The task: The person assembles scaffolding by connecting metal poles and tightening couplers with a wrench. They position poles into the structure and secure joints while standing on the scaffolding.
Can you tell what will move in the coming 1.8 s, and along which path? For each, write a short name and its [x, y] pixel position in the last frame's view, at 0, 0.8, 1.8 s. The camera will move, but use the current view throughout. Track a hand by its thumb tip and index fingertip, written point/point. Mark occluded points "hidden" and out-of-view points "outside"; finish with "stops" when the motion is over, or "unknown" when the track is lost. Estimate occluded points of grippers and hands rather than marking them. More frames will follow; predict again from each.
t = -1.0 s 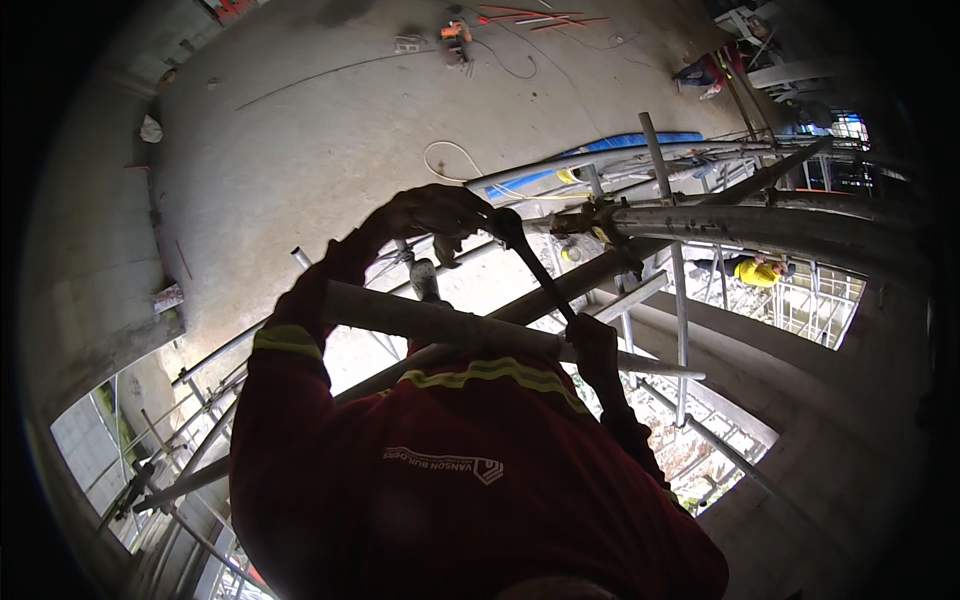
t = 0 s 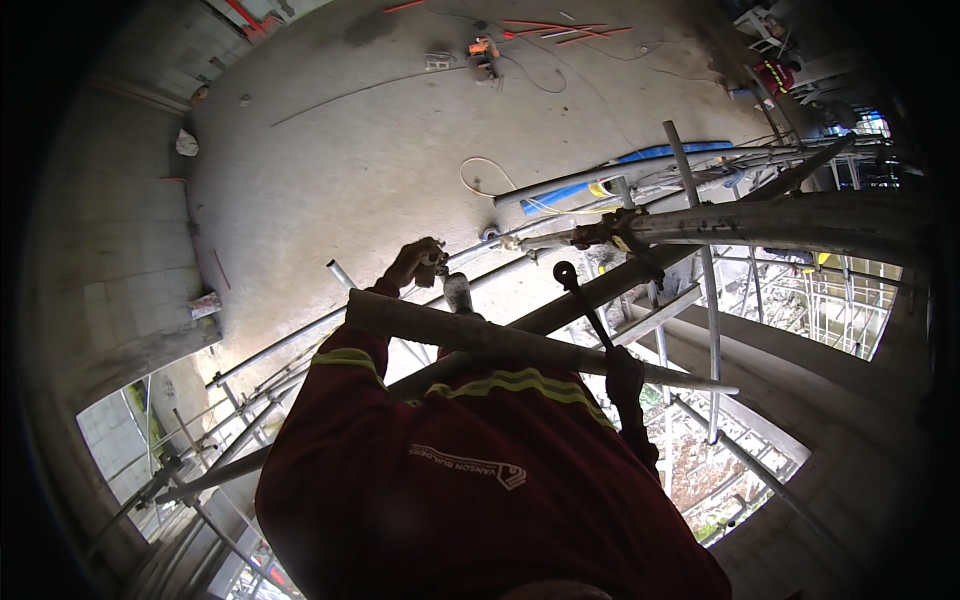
dark ratchet wrench: [586, 307] [580, 308] [614, 318]
left hand: [437, 244]/[438, 251] [339, 235]/[332, 239] [520, 221]/[526, 196]

